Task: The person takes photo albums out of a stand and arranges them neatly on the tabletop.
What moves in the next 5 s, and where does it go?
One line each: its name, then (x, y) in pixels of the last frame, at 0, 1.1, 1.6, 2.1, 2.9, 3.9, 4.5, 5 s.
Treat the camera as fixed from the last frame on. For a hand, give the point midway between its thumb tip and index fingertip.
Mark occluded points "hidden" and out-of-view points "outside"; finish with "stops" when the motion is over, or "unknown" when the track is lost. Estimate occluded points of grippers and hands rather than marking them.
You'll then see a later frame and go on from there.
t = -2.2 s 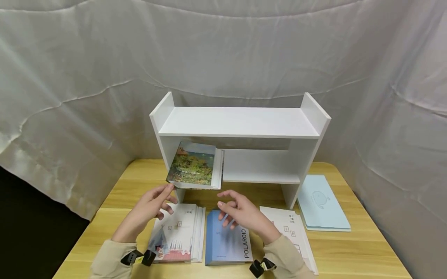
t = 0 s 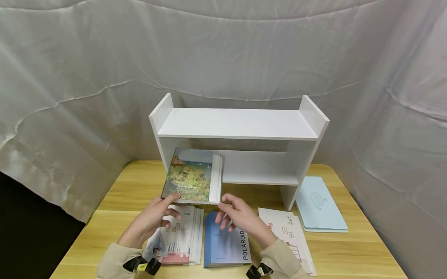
photo album with green landscape painting cover: (193, 177) (185, 192) (177, 202) (162, 211) (142, 211) (127, 212) (123, 202) hidden
left hand: (183, 195) (176, 219) (169, 230) (155, 241) (135, 240) (108, 229) (107, 214) unknown
right hand: (220, 206) (213, 231) (205, 243) (194, 251) (192, 252) (200, 252) (204, 251) unknown

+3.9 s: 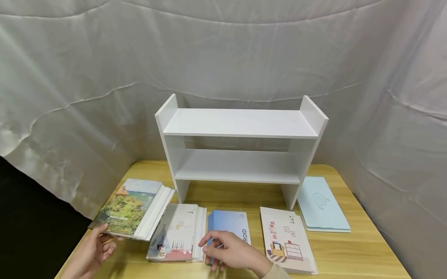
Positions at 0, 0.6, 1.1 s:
photo album with green landscape painting cover: (133, 209) (128, 200) hidden
left hand: (114, 225) (113, 211) unknown

